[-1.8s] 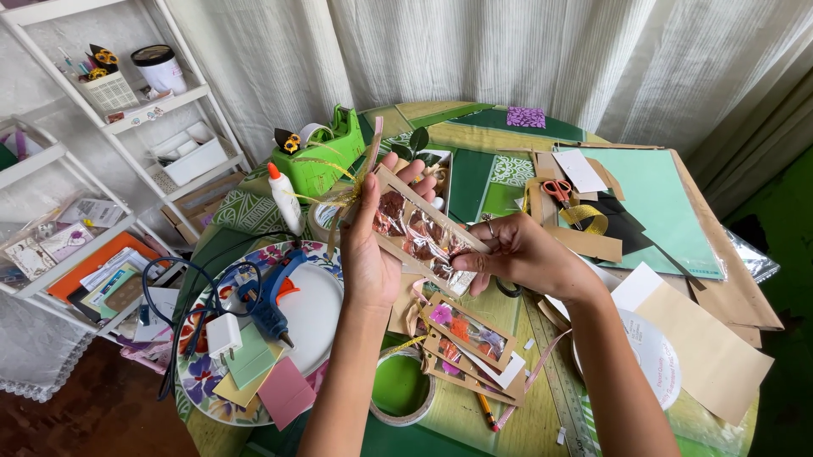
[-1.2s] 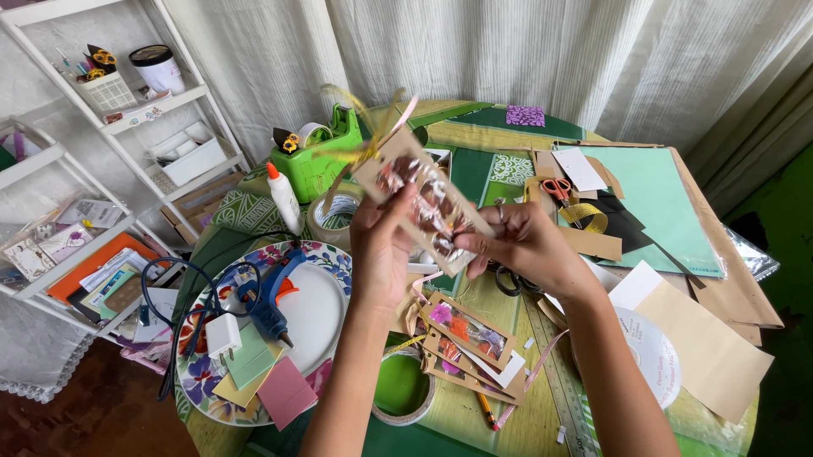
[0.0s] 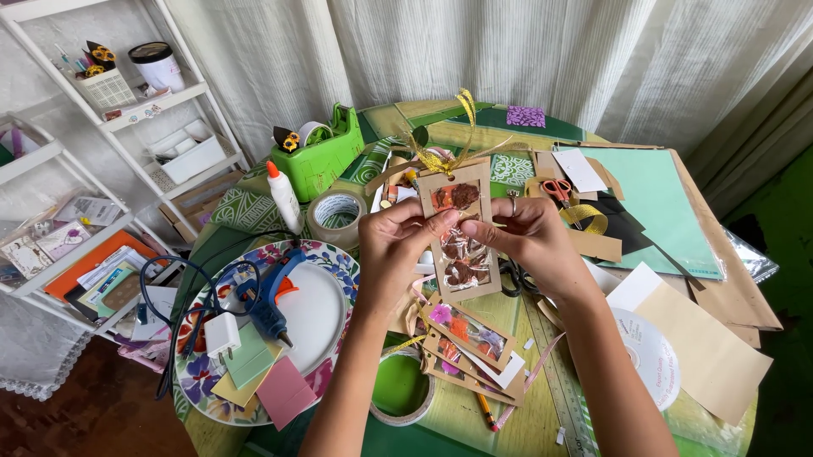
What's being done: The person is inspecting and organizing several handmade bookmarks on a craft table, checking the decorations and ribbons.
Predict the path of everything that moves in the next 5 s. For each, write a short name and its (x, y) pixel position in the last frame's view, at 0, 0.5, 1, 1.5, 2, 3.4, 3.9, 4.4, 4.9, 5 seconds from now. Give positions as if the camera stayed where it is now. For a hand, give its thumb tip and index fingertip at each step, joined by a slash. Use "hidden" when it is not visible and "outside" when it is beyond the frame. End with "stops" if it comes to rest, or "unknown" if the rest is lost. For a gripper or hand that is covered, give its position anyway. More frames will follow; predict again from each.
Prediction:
stack of kraft bookmarks with brown petals and gold ribbon: (460, 231) (455, 238) (479, 200) (483, 197) (486, 193) (489, 195) (511, 183) (510, 186) (518, 184) (521, 183)
kraft bookmark with orange pressed flowers: hidden hidden hidden hidden hidden (434, 182) (433, 190) (428, 192) (435, 198) (429, 195)
left hand: (457, 217)/(447, 232) (436, 210)/(430, 230) (460, 213)/(473, 209) (444, 201)/(456, 197) (423, 199)/(433, 216) (440, 179)/(450, 171) (419, 196)/(424, 187) (402, 194)/(411, 181) (444, 208)/(438, 189) (440, 202)/(432, 183)
right hand: (455, 229)/(457, 231) (450, 239)/(454, 241) (484, 200)/(486, 207) (486, 192)/(493, 199) (494, 184)/(494, 191) (491, 185)/(492, 183) (520, 176)/(511, 172) (517, 177)/(511, 167) (525, 169)/(520, 165) (528, 168)/(523, 164)

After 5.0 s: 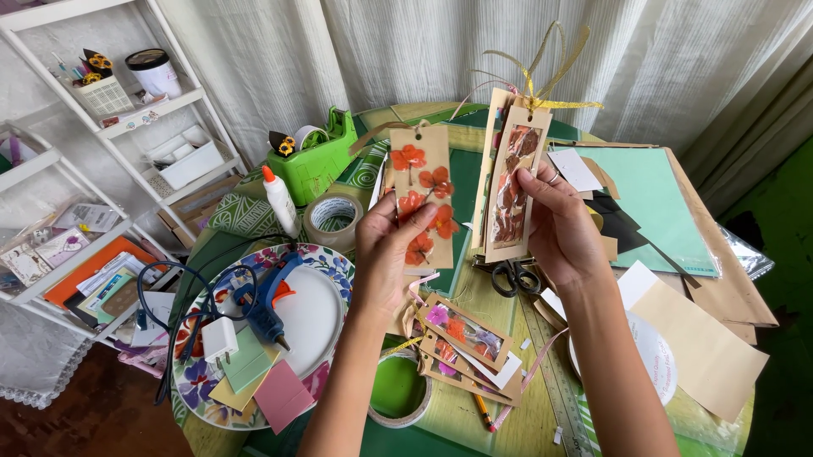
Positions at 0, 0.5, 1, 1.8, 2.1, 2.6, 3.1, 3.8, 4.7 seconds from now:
stack of kraft bookmarks with brown petals and gold ribbon: (513, 184) (514, 184) (484, 197) (503, 189) (504, 189) (490, 198) (478, 204) (523, 180) (518, 187)
kraft bookmark with orange pressed flowers: (423, 197) (408, 186) (416, 190) (423, 236) (423, 227) (423, 210) (417, 229) hidden hidden
bookmark with pastel paper flowers: hidden hidden (448, 188) (449, 208) (456, 219) (451, 234) (446, 246) (418, 223) (414, 218)
left hand: (434, 204)/(426, 185) (428, 213)/(405, 185) (418, 205)/(442, 188) (445, 203)/(454, 222) (446, 219)/(448, 239) (448, 201)/(452, 213) (425, 213)/(431, 223) (395, 183)/(418, 200) (388, 187)/(404, 206)
right hand: (520, 169)/(515, 165) (520, 168)/(515, 163) (490, 187)/(483, 181) (511, 177)/(507, 175) (511, 178)/(507, 177) (493, 185)/(492, 186) (472, 201)/(473, 200) (529, 162)/(522, 168) (525, 172)/(518, 177)

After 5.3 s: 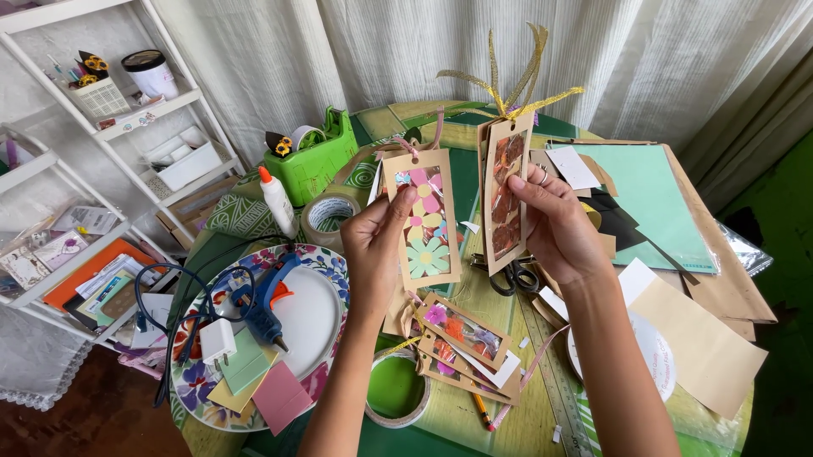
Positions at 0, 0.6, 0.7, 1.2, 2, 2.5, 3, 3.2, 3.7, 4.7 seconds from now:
stack of kraft bookmarks with brown petals and gold ribbon: (507, 190) (489, 197) (493, 190) (488, 198) (555, 162) (580, 157) (587, 155) (581, 156) (557, 159) (480, 217)
kraft bookmark with orange pressed flowers: hidden hidden hidden hidden (419, 262) (404, 284) (424, 266) (418, 219) (427, 227) hidden
bookmark with pastel paper flowers: (424, 220) (443, 236) (444, 237) (447, 237) (451, 178) (465, 243) (455, 176) (378, 133) (389, 126) (449, 235)
left hand: (412, 190)/(414, 232) (442, 210)/(419, 257) (441, 210)/(420, 258) (463, 225)/(450, 254) (429, 202)/(426, 234) (434, 230)/(431, 264) (430, 215)/(436, 244) (392, 194)/(403, 202) (401, 204)/(410, 212) (439, 214)/(450, 240)
right hand: (516, 178)/(510, 181) (494, 183)/(495, 187) (494, 180)/(495, 185) (488, 185)/(490, 191) (563, 151)/(557, 158) (591, 152)/(581, 160) (601, 151)/(590, 157) (593, 152)/(586, 160) (569, 155)/(557, 161) (473, 214)/(481, 219)

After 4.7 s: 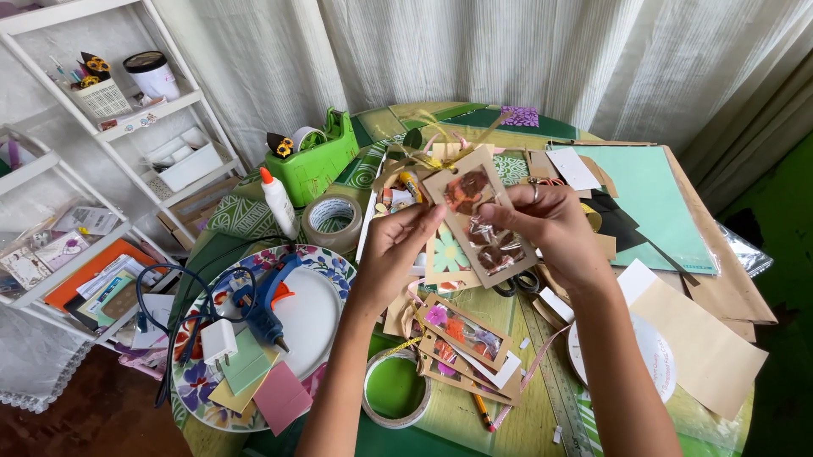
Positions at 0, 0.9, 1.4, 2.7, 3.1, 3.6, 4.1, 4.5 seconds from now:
stack of kraft bookmarks with brown petals and gold ribbon: (480, 217) (490, 194) (470, 207) (516, 180) (500, 188) (527, 175) (470, 202) (494, 187)
bookmark with pastel paper flowers: (448, 235) (437, 204) hidden hidden hidden hidden hidden hidden
left hand: (439, 214)/(450, 240) (435, 215)/(415, 162) (434, 213)/(444, 214) (423, 201)/(429, 208) (422, 208)/(390, 157) (417, 207)/(425, 182) (408, 193)/(441, 182) (414, 201)/(427, 196)
right hand: (473, 215)/(480, 219) (493, 185)/(495, 172) (468, 195)/(471, 183) (530, 171)/(517, 170) (512, 176)/(502, 176) (539, 161)/(526, 169) (478, 190)/(483, 192) (491, 174)/(491, 173)

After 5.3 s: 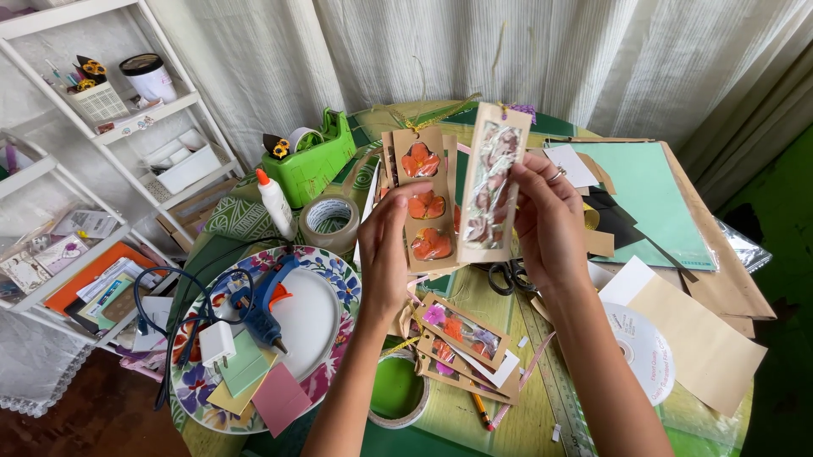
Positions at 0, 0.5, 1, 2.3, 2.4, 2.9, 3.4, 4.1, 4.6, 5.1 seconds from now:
stack of kraft bookmarks with brown petals and gold ribbon: (492, 184) (436, 196) (432, 215) (369, 217) (371, 216) (380, 217) (375, 218) (379, 218) (414, 232) (421, 237)
kraft window bookmark with purple flower and pink ribbon: (462, 330) (462, 330) (462, 330) (466, 327) (466, 324) (464, 320) (461, 323) (476, 243) (514, 234) (453, 250)
left hand: (398, 197)/(430, 182) (438, 206)/(389, 147) (440, 216)/(429, 188) (374, 193)/(387, 167) (375, 194)/(390, 170) (347, 179)/(398, 174) (333, 175)/(396, 174) (326, 176)/(398, 174) (368, 186)/(449, 198) (421, 188)/(486, 211)
right hand: (517, 169)/(510, 163) (481, 175)/(488, 150) (448, 202)/(428, 190) (436, 310)/(441, 298) (430, 307)/(436, 300) (447, 288)/(450, 268) (432, 328)/(430, 292) (491, 206)/(486, 202) (544, 173)/(540, 165) (468, 206)/(483, 188)

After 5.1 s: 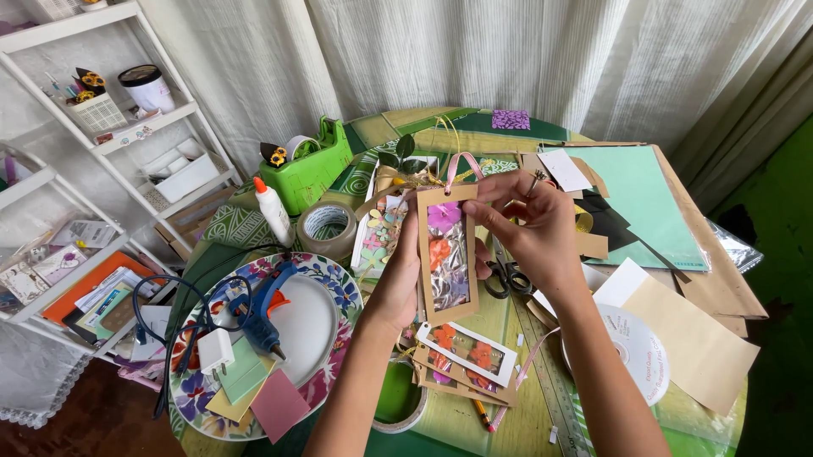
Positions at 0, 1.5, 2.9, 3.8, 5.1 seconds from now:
stack of kraft bookmarks with brown petals and gold ribbon: (417, 241) (371, 231) (417, 247) (459, 269) (414, 250)
kraft window bookmark with purple flower and pink ribbon: (447, 254) (369, 227) (425, 240) (464, 264) (421, 240)
white-framed bookmark with orange flowers: (466, 350) (470, 316) (452, 258) (550, 240) (438, 249)
left hand: (415, 194)/(480, 215) (384, 203)/(398, 195) (427, 191)/(431, 180) (497, 282)/(494, 261) (391, 198)/(435, 192)
right hand: (462, 210)/(476, 193) (460, 284)/(445, 278) (474, 222)/(478, 211) (553, 181)/(535, 158) (457, 229)/(459, 215)

